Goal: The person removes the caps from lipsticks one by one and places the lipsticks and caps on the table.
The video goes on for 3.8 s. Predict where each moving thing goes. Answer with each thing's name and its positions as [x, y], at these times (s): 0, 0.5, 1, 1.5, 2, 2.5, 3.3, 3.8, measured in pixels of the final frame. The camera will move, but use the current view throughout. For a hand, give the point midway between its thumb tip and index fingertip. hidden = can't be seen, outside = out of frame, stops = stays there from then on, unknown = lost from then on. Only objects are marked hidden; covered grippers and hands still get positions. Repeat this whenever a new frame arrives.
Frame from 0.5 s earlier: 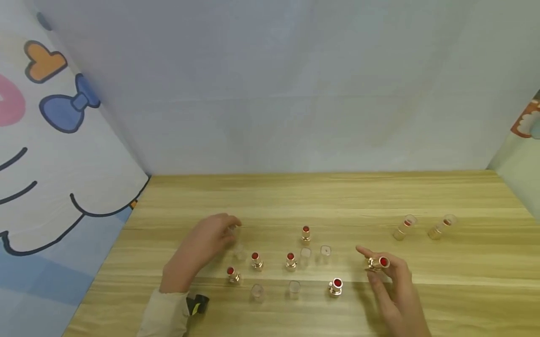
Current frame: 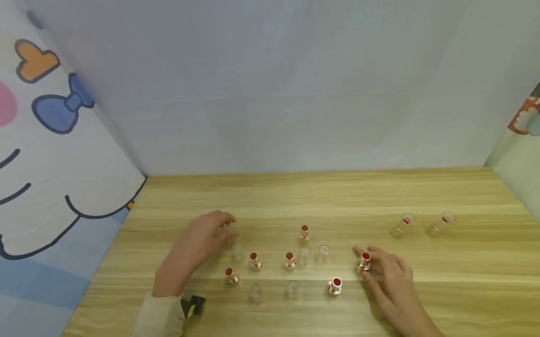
clear lipstick cap: [407, 220] [407, 220] [407, 220] [407, 220] [407, 220] [407, 221] [395, 222] hidden
right hand: [352, 258] [349, 256] [351, 253] [364, 256] [393, 234] [390, 223] [379, 223] unknown

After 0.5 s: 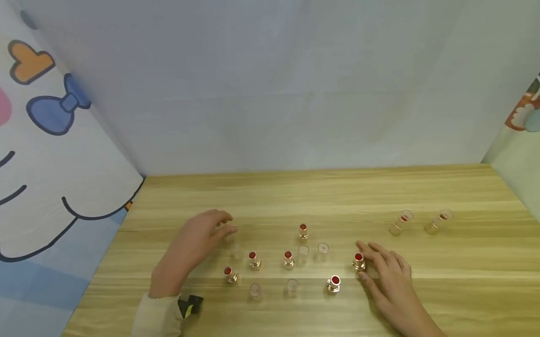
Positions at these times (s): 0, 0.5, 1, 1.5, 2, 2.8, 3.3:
right hand: [348, 254] [350, 251] [363, 254] [392, 232] [388, 220] [377, 220] unknown

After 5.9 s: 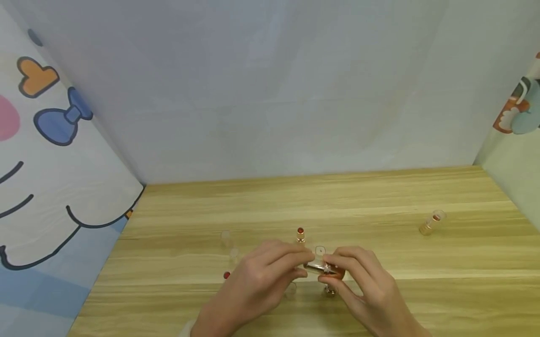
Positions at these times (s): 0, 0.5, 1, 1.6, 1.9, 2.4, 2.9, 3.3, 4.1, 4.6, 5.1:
gold lipstick with red tip: [325, 269] [334, 261] [335, 260] [336, 256] [336, 256] [337, 254] [341, 250] [352, 241] [366, 229] [362, 239] [361, 241]
clear lipstick cap: [308, 264] [292, 253] [283, 248] [236, 240] [223, 246] [215, 256] [217, 261] stops
left hand: [305, 259] [291, 248] [278, 242] [239, 236] [225, 241] [217, 253] [219, 260] [221, 260] stops
right hand: [316, 263] [324, 258] [324, 257] [327, 251] [325, 252] [327, 250] [332, 247] [342, 239] [355, 230] [350, 238] [350, 240]

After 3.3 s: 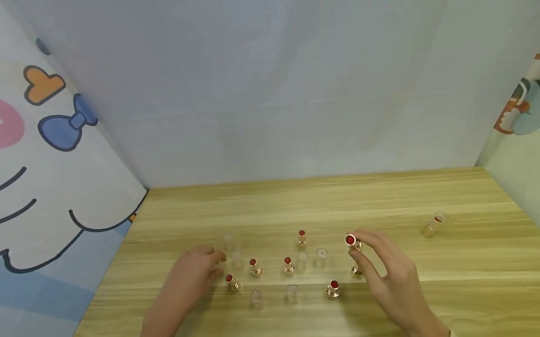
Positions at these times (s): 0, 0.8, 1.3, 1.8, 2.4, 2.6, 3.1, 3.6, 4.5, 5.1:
gold lipstick with red tip: [353, 242] [367, 231] [364, 241] stops
left hand: [223, 262] [224, 260] [225, 261] [226, 260] [226, 262] [226, 261] [225, 262] [223, 260] [227, 250] unknown
right hand: [343, 241] [356, 232] [352, 240] [352, 242] [354, 239] [363, 233] [407, 212] [424, 211] [419, 223] unknown

